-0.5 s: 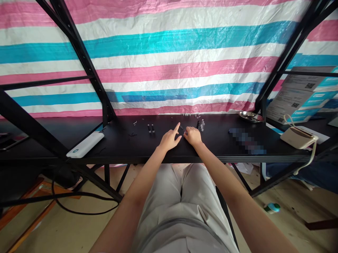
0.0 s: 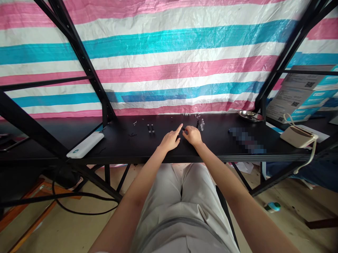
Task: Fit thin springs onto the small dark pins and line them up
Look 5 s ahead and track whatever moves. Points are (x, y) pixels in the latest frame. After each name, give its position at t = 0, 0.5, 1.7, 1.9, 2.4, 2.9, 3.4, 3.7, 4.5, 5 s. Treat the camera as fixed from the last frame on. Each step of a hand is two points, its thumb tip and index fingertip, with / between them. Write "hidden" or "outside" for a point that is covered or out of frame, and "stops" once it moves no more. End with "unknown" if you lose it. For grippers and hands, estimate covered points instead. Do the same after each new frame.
small dark pin: (183, 129) (181, 131) (179, 133) (178, 132) (176, 130) (158, 127) stops
thin metal spring: hidden (179, 131) (178, 132) (176, 131) (176, 128) (158, 125) stops
left hand: (179, 139)/(182, 125) (176, 131)/(178, 128) (177, 134)/(179, 132) (178, 133)/(177, 131) (177, 133)/(176, 133) (160, 130)/(159, 131) (159, 131)/(157, 131) (159, 131)/(157, 132) (166, 131)/(164, 135) (166, 131)/(164, 136)
right hand: (185, 131)/(185, 132) (182, 132)/(183, 132) (181, 135)/(182, 135) (179, 134)/(181, 134) (176, 137)/(178, 135) (177, 137)/(178, 136) (187, 128)/(186, 125) (205, 123)/(208, 120) (203, 124)/(205, 123) (202, 125)/(204, 125)

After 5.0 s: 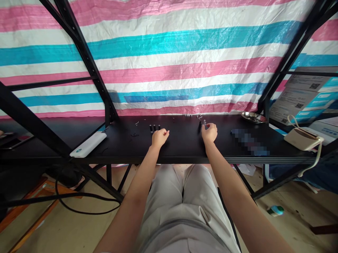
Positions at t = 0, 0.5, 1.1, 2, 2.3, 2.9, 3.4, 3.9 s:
small dark pin: hidden hidden (199, 126) (180, 133) (184, 131) (182, 131) (183, 132) (182, 135)
thin metal spring: (205, 124) (205, 123) (195, 127) (178, 133) (178, 132) (179, 131) (180, 132) (181, 135)
left hand: (168, 131)/(166, 136) (168, 132)/(166, 137) (172, 133)/(170, 136) (177, 136)/(178, 134) (177, 134)/(177, 133) (177, 133)/(176, 132) (179, 135)/(178, 133) (181, 138)/(180, 135)
right hand: (205, 126)/(206, 126) (204, 126)/(205, 126) (199, 128)/(198, 127) (181, 136)/(180, 133) (185, 132)/(182, 130) (183, 133)/(181, 129) (185, 133)/(183, 131) (185, 138)/(179, 129)

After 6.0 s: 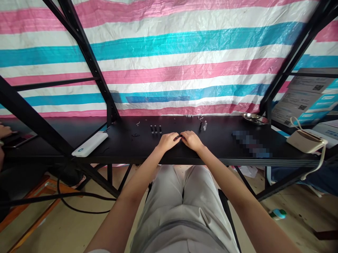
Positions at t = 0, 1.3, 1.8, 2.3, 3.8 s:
small dark pin: (180, 136) (164, 130) stops
thin metal spring: (180, 136) (164, 128) stops
left hand: (180, 138)/(178, 138) (158, 129)/(159, 131) (160, 129)/(162, 132) (165, 131)/(166, 134) (170, 134)/(170, 138)
right hand: (182, 138)/(180, 137) (164, 133)/(165, 133) (179, 128)/(178, 127) (206, 122)/(210, 122) (202, 127)/(200, 125)

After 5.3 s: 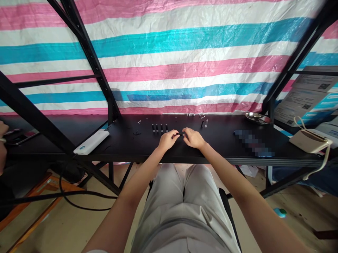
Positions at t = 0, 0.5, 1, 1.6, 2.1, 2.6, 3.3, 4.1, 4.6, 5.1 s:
small dark pin: (183, 134) (183, 132) (183, 134) (182, 135) (181, 135) (175, 127) (170, 127) stops
small dark pin: (202, 124) (202, 124) (202, 124) (202, 124) (202, 124) (202, 124) (202, 124) (202, 124) (197, 124) (183, 131)
thin metal spring: (180, 134) (179, 132) (181, 134) (181, 135) (180, 135) (175, 125) (170, 126) stops
left hand: (179, 136)/(179, 134) (176, 132)/(176, 130) (180, 136)/(180, 134) (180, 136)/(180, 134) (179, 136)/(179, 134) (167, 129)/(169, 131) (167, 130)/(169, 131) (170, 130)/(171, 132) (170, 131)/(172, 133) (179, 136)/(182, 131)
right hand: (184, 136)/(181, 132) (184, 134)/(181, 127) (186, 134)/(181, 126) (185, 137)/(179, 127) (182, 136)/(180, 134) (174, 129)/(174, 129) (169, 133)/(171, 132) (205, 130)/(209, 127) (196, 127)/(198, 126) (184, 134)/(184, 134)

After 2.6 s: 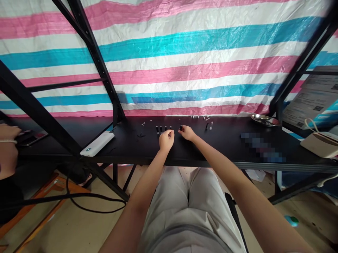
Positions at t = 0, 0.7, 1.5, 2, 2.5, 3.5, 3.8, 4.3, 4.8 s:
small dark pin: (207, 126) (207, 126) (207, 126) (202, 126) (189, 134) stops
thin metal spring: (211, 126) (211, 126) (211, 126) hidden hidden (185, 132) stops
left hand: (172, 132)/(174, 133) (172, 132)/(174, 133) (174, 133)/(176, 134) (175, 133)/(177, 135) (184, 139)/(188, 133) (181, 135)/(182, 136) (181, 135)/(182, 136) (180, 134)/(182, 135) (183, 137)/(187, 132)
right hand: (179, 131)/(179, 132) (174, 135)/(175, 134) (210, 132)/(214, 129) (201, 129)/(203, 128) (189, 136)/(189, 136) (191, 134)/(191, 135) (190, 134)/(190, 135) (190, 134)/(189, 134) (191, 133)/(190, 130)

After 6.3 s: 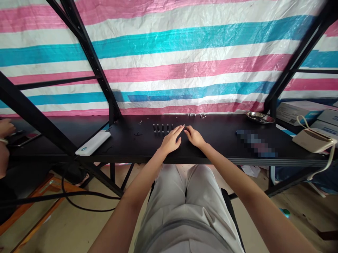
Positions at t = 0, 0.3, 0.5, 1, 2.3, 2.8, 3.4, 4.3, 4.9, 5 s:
small dark pin: (185, 129) (184, 125) (179, 125) (177, 128) stops
thin metal spring: (185, 126) (184, 123) (179, 124) (177, 126) stops
left hand: (180, 138)/(184, 127) (170, 132)/(171, 125) (169, 132)/(169, 126) (169, 133)/(171, 128) (183, 141)/(186, 137) unknown
right hand: (185, 131)/(184, 130) (182, 127)/(182, 129) (177, 128)/(178, 130) (177, 133)/(178, 131) (195, 138)/(193, 133) unknown

